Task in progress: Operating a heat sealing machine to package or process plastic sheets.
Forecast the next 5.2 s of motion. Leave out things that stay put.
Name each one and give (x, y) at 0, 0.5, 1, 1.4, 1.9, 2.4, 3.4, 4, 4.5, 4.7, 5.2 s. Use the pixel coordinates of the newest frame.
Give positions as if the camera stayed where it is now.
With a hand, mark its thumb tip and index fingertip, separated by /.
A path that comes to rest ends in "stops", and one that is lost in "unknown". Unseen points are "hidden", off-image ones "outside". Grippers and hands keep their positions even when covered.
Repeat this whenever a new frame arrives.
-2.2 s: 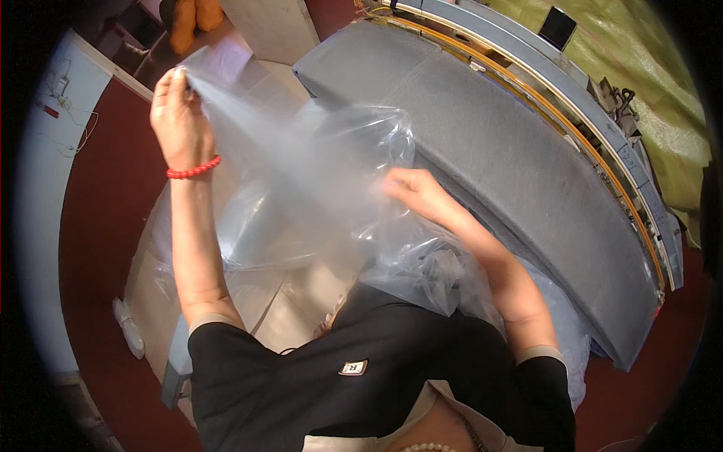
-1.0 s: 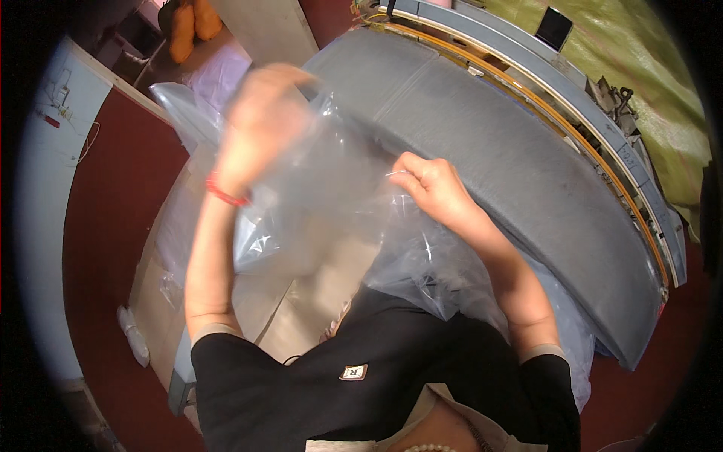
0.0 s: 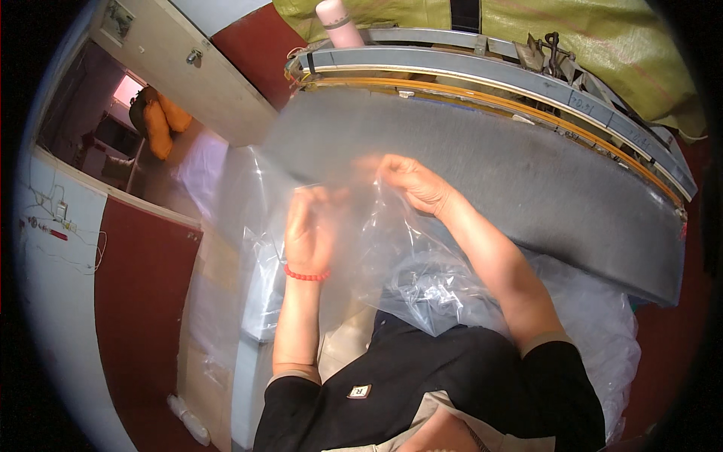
clear plastic sheet: (356, 237) (372, 228) (441, 243) (463, 288) (477, 202) (568, 236) (556, 265) (510, 255) (523, 227) (469, 237) (481, 236)
left hand: (299, 197)/(311, 202) (303, 214)/(315, 214) (394, 259)/(393, 255) (350, 277)/(347, 276) (254, 83)/(249, 83) (337, 82)/(329, 79) (543, 310)/(568, 258) (366, 221)/(379, 208) (177, 79)/(169, 79) (358, 174)/(364, 149) (377, 121)/(371, 110)
right hand: (383, 171)/(377, 176) (400, 163)/(394, 146) (553, 146)/(549, 148) unknown

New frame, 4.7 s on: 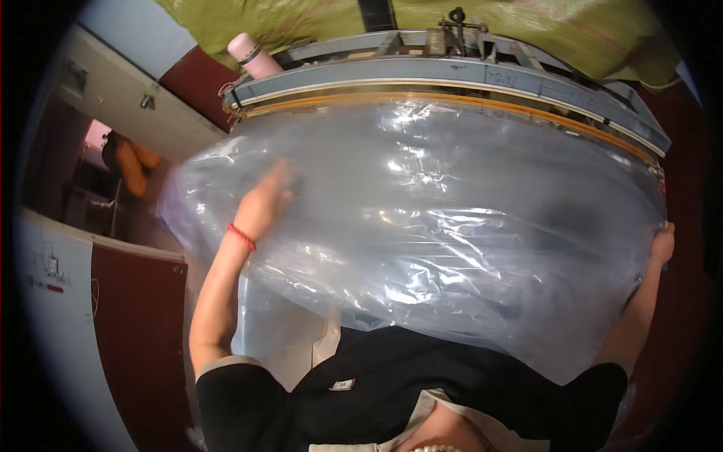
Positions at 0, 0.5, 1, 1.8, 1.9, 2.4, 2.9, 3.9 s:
clear plastic sheet: (429, 232) (419, 234) (421, 241) (473, 196) (477, 192) (471, 190) (423, 209) (449, 277)
left hand: (282, 198)/(283, 175) (299, 142)/(292, 133) (308, 148)/(303, 144) (262, 118)/(265, 122) (262, 114)/(264, 119) (258, 114)/(261, 118) (255, 123)/(255, 122) (305, 253)/(307, 250)
right hand: (667, 223)/(667, 226) (668, 223)/(668, 226) (686, 250)/(684, 246) (650, 160)/(650, 162) (646, 155)/(648, 158) (655, 170)/(659, 169) (596, 67)/(602, 63) (679, 280)/(681, 286)

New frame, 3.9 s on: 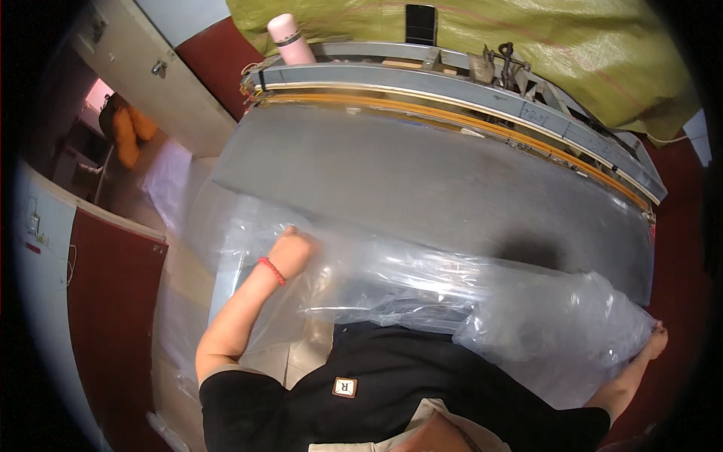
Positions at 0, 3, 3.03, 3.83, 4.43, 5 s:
clear plastic sheet: (452, 294) (403, 260) (405, 246) (421, 256) (422, 256) (427, 252)
left hand: (309, 254)/(311, 252) (124, 148)/(125, 155) (124, 144)/(125, 152) (263, 217)/(261, 206) (305, 181)/(304, 170) (313, 127)/(313, 132)

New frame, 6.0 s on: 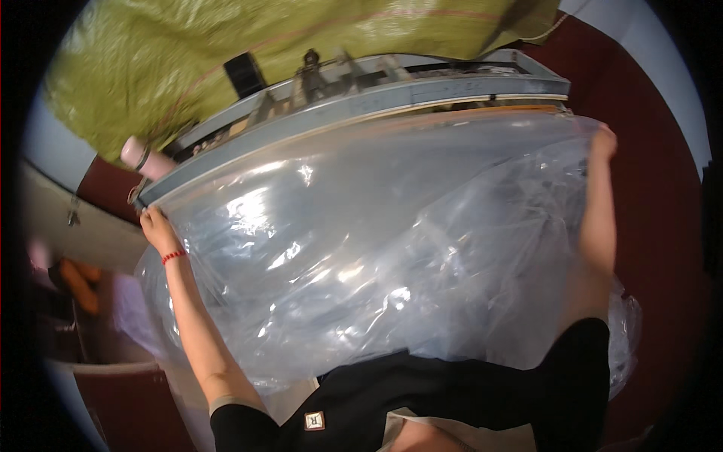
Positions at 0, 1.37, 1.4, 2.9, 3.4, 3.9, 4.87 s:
clear plastic sheet: (378, 249) (329, 262) (325, 266) (370, 277) (382, 294) (413, 284) (462, 280)
left hand: (155, 210)/(162, 214) (149, 247)/(148, 245) (146, 254)/(144, 252) (165, 291)/(168, 278) (218, 326)/(217, 322) (225, 242)/(217, 230) (480, 249)/(477, 235)
right hand: (595, 124)/(594, 124) (357, 68)/(362, 53) (304, 109)/(306, 87) (577, 150)/(583, 155) stops

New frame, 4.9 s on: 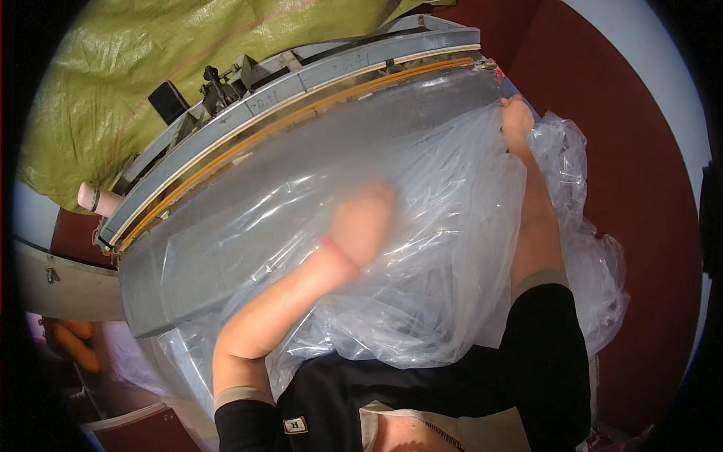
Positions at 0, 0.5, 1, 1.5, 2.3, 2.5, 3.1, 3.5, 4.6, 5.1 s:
clear plastic sheet: (401, 249) (353, 268) (342, 274) (323, 274) (292, 281) (287, 251) (334, 264) (342, 258) (351, 265) (336, 242)
left hand: (397, 212)/(392, 198) (189, 371)/(174, 332) (271, 357)/(255, 345) (194, 356)/(202, 356) (106, 354)/(109, 348) (103, 259)/(93, 257) (187, 272)/(179, 264) (195, 243)/(195, 239) (191, 232)/(187, 230) (143, 234)/(149, 236)
right hand: (506, 99)/(514, 104) (509, 98)/(517, 101) (507, 95)/(517, 99) (508, 95)/(517, 98) (505, 93)/(514, 97) (519, 99)/(525, 103) (565, 139)/(570, 142) (574, 155)/(579, 159) (584, 158)/(588, 163) (552, 86)/(554, 98)

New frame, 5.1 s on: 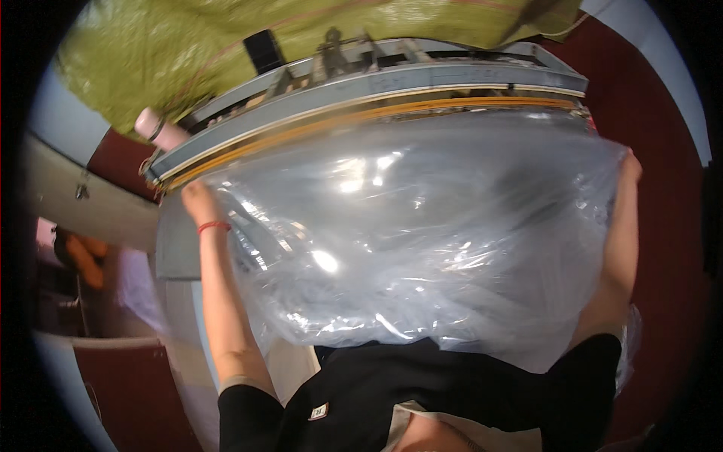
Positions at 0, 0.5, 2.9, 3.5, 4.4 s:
clear plastic sheet: (412, 243) (400, 222) (577, 294) (548, 305) (524, 279)
left hand: (199, 180)/(204, 183) (180, 179)/(181, 184) (165, 230)/(165, 226) (160, 248)/(159, 244) (212, 328)/(211, 323)
right hand: (628, 147)/(626, 159) (567, 103)/(569, 107) unknown

